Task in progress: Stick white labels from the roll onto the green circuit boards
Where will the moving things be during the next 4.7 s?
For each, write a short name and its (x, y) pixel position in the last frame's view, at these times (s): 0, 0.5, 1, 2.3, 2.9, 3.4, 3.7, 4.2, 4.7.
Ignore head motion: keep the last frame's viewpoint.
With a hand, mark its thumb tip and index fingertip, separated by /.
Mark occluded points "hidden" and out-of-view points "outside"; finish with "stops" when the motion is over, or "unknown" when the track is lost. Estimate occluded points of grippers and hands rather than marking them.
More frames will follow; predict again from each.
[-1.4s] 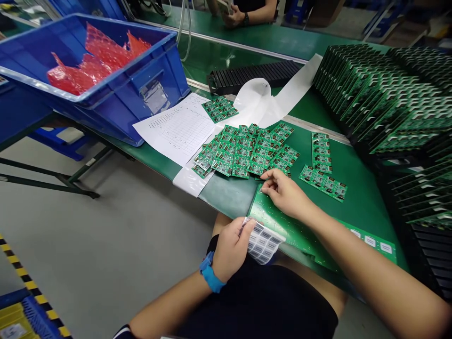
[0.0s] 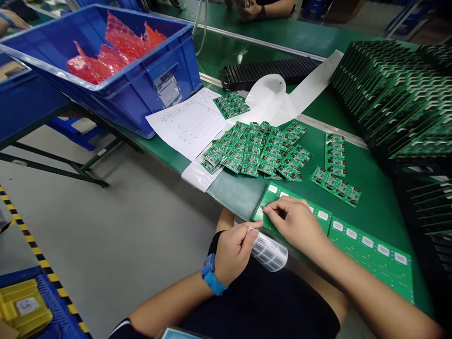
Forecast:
sheet of white labels: (268, 251) (267, 249) (257, 248) (281, 252) (285, 248) (280, 259) (277, 257) (282, 255) (287, 258)
left hand: (254, 231)/(264, 228) (251, 232)/(259, 225) (252, 240)/(243, 216) (270, 233)/(273, 236) (270, 232)/(276, 231) (271, 240)/(274, 242) (274, 241)/(277, 240) (266, 237)/(277, 237) (271, 237)/(280, 238)
right hand: (267, 209)/(267, 217) (284, 211)/(279, 194) (281, 217)/(275, 210) (300, 245)/(295, 246) (307, 239)/(306, 228) (305, 219)/(309, 206) (296, 220)/(299, 205) (316, 225)/(314, 231) (313, 229)/(311, 236)

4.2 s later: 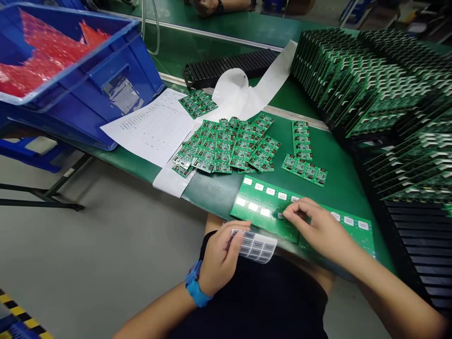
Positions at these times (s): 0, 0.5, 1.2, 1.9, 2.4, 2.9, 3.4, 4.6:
sheet of white labels: (256, 247) (262, 249) (265, 246) (271, 254) (275, 249) (285, 259) (301, 266) (312, 268)
left hand: (240, 233)/(251, 230) (245, 231)/(255, 231) (246, 230)/(260, 228) (256, 235)/(262, 223) (267, 247)/(261, 220) (280, 245)/(277, 239) (293, 245)/(293, 246) (295, 242)/(296, 254)
right hand: (286, 211)/(286, 217) (285, 215)/(284, 222) (286, 222)/(290, 206) (302, 218)/(301, 227) (313, 223)/(310, 208) (313, 232)/(309, 225) (312, 256)/(307, 262) (348, 239)/(340, 228)

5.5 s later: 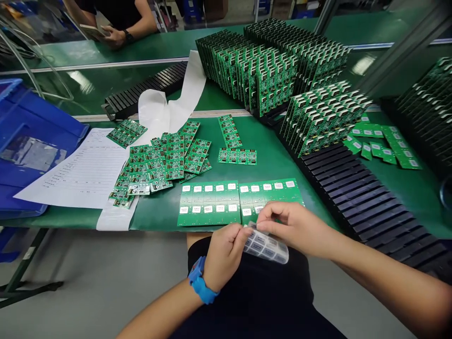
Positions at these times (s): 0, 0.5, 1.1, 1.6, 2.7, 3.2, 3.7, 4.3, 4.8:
sheet of white labels: (266, 246) (264, 249) (264, 248) (248, 260) hidden hidden (215, 253) (216, 249) (216, 241)
green circuit board panel: (209, 203) (209, 203) (209, 203) (209, 203) (213, 219) (374, 173) (336, 150) (336, 136) (333, 131)
green circuit board panel: (272, 201) (272, 201) (272, 201) (267, 204) (216, 212) (381, 166) (340, 143) (335, 130) (330, 124)
left hand: (246, 226)/(241, 247) (253, 230)/(260, 232) (253, 227)/(259, 228) (228, 237)/(240, 237) unknown
right hand: (261, 218)/(264, 224) (287, 204)/(293, 210) (300, 202)/(296, 200) (287, 231)/(287, 208) (216, 205)/(216, 193) (405, 151)/(446, 129) (366, 135)/(369, 132) (363, 104)/(370, 105) (337, 137)/(331, 124)

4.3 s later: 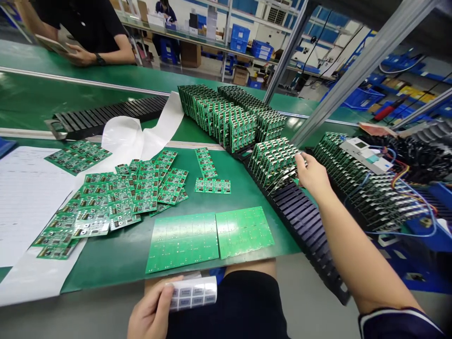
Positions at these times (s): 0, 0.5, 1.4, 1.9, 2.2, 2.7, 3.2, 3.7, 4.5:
sheet of white labels: (193, 293) (193, 282) (237, 261) (243, 290) (242, 287) (242, 266) (244, 261) (241, 286) (236, 285)
left hand: (173, 284)/(180, 282) (172, 273)/(171, 260) (226, 246)/(226, 251) (248, 266)/(242, 271) (246, 266)/(240, 271) (232, 246)/(239, 245) (229, 241)/(234, 255) (235, 257)/(238, 259) (234, 255)/(233, 269)
right hand: (297, 156)/(301, 156) (287, 176)/(282, 166) (245, 252)/(237, 243) (263, 209)/(265, 215) (261, 209)/(263, 214) (253, 212)/(245, 206) (243, 232)/(238, 228) (241, 214)/(246, 218) (233, 216)/(227, 214)

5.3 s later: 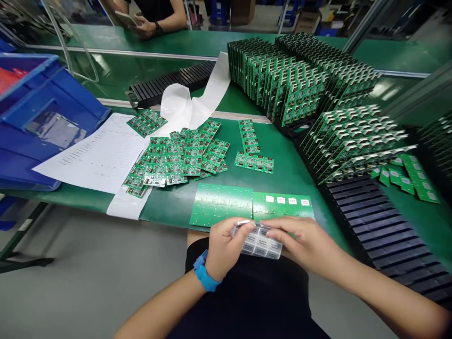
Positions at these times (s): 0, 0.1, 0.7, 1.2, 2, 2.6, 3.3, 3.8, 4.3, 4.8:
sheet of white labels: (260, 242) (260, 242) (258, 264) (249, 259) (231, 242) (224, 248) (222, 249) (213, 240) (212, 237) (208, 237)
left hand: (251, 224)/(256, 227) (250, 224)/(254, 227) (265, 247)/(264, 234) (250, 243)/(251, 237) (216, 221)/(216, 241) (212, 225)/(222, 228) (213, 224)/(213, 242) (198, 225)/(204, 236) (203, 224)/(209, 226) (199, 224)/(205, 225)
right hand: (269, 232)/(260, 227) (269, 233)/(260, 222) (256, 198)/(259, 203) (250, 190)/(242, 182) (224, 215)/(227, 218) (236, 191)/(240, 191) (223, 193)/(217, 188) (215, 232)/(219, 234) (215, 232)/(210, 214) (217, 225)/(213, 226)

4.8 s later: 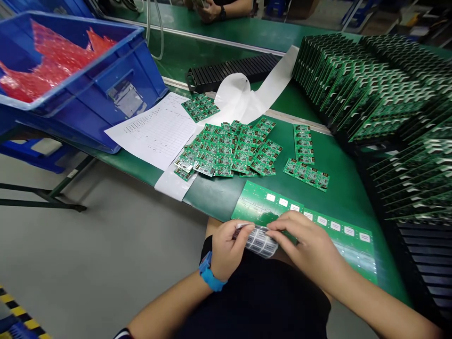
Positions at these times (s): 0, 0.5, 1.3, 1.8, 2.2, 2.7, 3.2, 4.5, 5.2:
sheet of white labels: (259, 242) (254, 247) (253, 242) (253, 239) (249, 250) (248, 257) (245, 253) (252, 255) (253, 252)
left hand: (248, 224)/(252, 228) (247, 231)/(252, 229) (239, 226)/(249, 229) (235, 224)/(244, 234) (231, 230)/(241, 238) (233, 238)/(244, 230) (228, 240)/(236, 229) (241, 232)/(242, 238) (245, 234)/(250, 232)
right hand: (273, 233)/(267, 233) (267, 191)/(269, 197) (250, 185)/(245, 176) (250, 196)/(245, 192) (244, 206)/(248, 214) (243, 206)/(245, 213) (260, 205)/(257, 196) (264, 238)/(264, 241) (275, 216)/(276, 206)

